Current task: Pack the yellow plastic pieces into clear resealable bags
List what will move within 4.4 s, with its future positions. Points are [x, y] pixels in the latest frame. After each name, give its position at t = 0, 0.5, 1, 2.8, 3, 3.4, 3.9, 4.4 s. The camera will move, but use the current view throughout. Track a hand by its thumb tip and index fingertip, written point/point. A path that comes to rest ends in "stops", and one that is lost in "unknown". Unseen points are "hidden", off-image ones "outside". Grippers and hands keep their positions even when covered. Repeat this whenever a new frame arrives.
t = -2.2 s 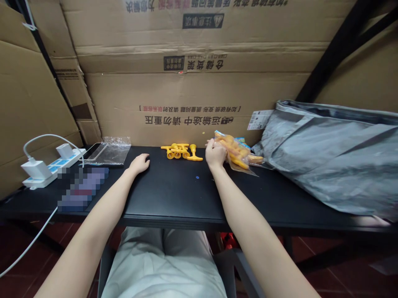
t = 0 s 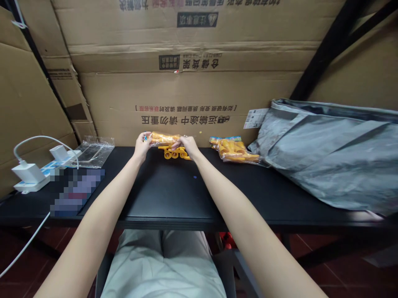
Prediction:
clear plastic bag with blue header: [164, 140] [166, 145] [168, 145] [158, 143] [158, 143] [159, 142] [157, 140] [155, 139]
left hand: [152, 140]/[152, 133] [159, 151]/[161, 146] [164, 150]/[164, 150] [149, 143]/[147, 142] [149, 142]/[148, 141] [153, 141]/[153, 144] [145, 135]/[146, 137] [144, 127]/[143, 126]
right hand: [178, 140]/[175, 147] [174, 151]/[170, 137] [170, 151]/[167, 148] [169, 139]/[165, 135] [168, 138]/[165, 136] [168, 138]/[167, 139] [165, 135]/[162, 134] [163, 124]/[161, 125]

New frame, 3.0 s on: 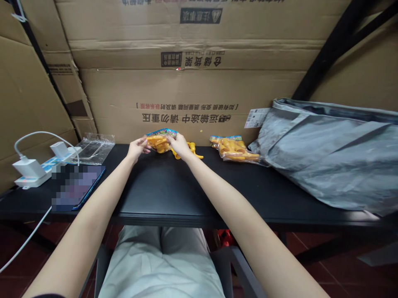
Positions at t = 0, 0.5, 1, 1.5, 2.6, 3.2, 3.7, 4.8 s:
clear plastic bag with blue header: [159, 141] [160, 140] [158, 138] [156, 137] [164, 100] [161, 126] [158, 148] [166, 154]
left hand: [150, 139]/[149, 139] [153, 139]/[153, 142] [146, 132]/[147, 135] [145, 125]/[145, 123] [153, 143]/[154, 140] [130, 126]/[144, 133] [149, 142]/[147, 146] [149, 139]/[149, 148]
right hand: [168, 136]/[166, 134] [169, 136]/[168, 137] [166, 132]/[163, 132] [165, 122]/[162, 122] [180, 99]/[175, 95] [186, 127]/[173, 136] [176, 142]/[178, 140] [184, 138]/[184, 144]

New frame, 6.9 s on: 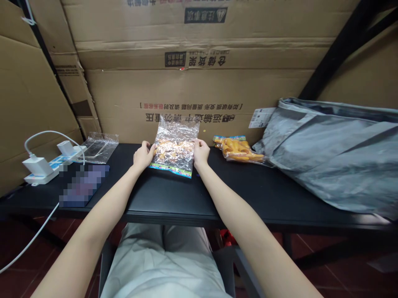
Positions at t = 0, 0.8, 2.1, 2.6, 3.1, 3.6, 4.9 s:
clear plastic bag with blue header: [175, 147] [176, 130] [102, 143] [99, 145] stops
blue smartphone: [84, 185] [84, 185] [84, 185] [84, 185] [86, 185] [63, 184] [52, 186]
white charging cable: [75, 142] [75, 142] [75, 142] [77, 152] [72, 146] [68, 140] [79, 144]
left hand: [155, 145]/[152, 147] [158, 149]/[172, 140] [105, 154]/[102, 151] [87, 153]/[82, 156] unknown
right hand: [196, 138]/[192, 141] [200, 134]/[197, 137] [191, 143]/[190, 144] [178, 143]/[178, 147] [93, 204]/[107, 172] [54, 204]/[82, 173] [181, 142]/[176, 141]

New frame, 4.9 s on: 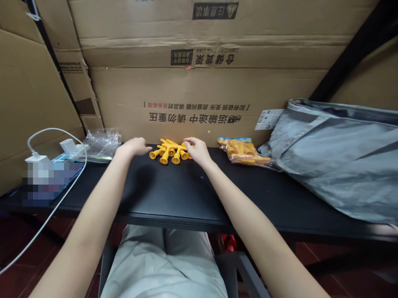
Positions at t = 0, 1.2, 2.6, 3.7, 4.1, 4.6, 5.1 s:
clear plastic bag with blue header: [243, 152] [243, 152] [244, 151] [179, 147] [171, 139] [176, 149] [173, 145]
left hand: [152, 150]/[146, 153] [172, 160]/[168, 149] [170, 162]/[167, 149] unknown
right hand: [185, 143]/[180, 141] [195, 152]/[191, 143] [229, 147]/[221, 148] [192, 140]/[187, 149] [185, 144]/[181, 137] [189, 149]/[187, 141] [180, 152]/[175, 147]

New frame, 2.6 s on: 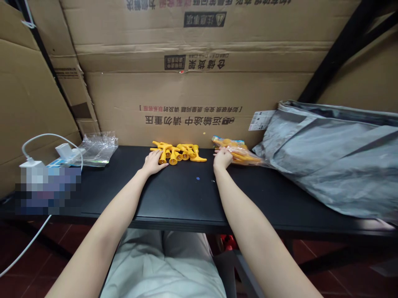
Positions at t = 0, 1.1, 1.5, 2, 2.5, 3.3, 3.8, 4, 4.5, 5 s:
clear plastic bag with blue header: [238, 151] [173, 149] [166, 141] [171, 151] [169, 148] [169, 146] [170, 146] [169, 144] [166, 133] [166, 122]
right hand: [224, 148]/[216, 149] [187, 142]/[182, 151] [181, 146]/[177, 139] [185, 150]/[183, 143] [175, 154]/[171, 150] [175, 151]/[173, 147] [180, 145]/[178, 142] [180, 142]/[180, 143] [177, 122]/[179, 123] [177, 104]/[177, 107]

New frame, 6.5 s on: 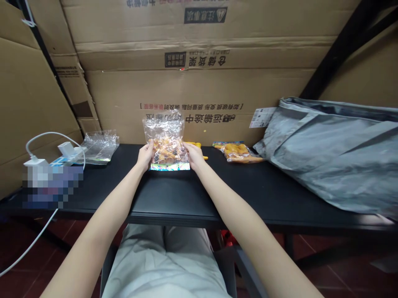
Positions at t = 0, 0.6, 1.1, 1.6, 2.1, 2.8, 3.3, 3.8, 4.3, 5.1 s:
clear plastic bag with blue header: [167, 143] [168, 146] [168, 149] [167, 154] [172, 149] [179, 144] [181, 137] [183, 136] [184, 134] [94, 143]
left hand: [155, 139]/[154, 149] [152, 137]/[152, 150] [152, 140]/[150, 150] [149, 140]/[151, 147] [154, 141]/[153, 148] [162, 147]/[156, 154] [175, 157]/[172, 163] [169, 152]/[166, 158] [167, 157]/[182, 149] [106, 157]/[103, 157]
right hand: [182, 139]/[183, 144] [182, 139]/[184, 147] [188, 136]/[188, 148] [181, 141]/[184, 148] [188, 141]/[190, 145] [197, 140]/[200, 143] [196, 143]/[198, 146] [197, 142]/[198, 145] [199, 139]/[200, 141] [188, 147]/[189, 144]

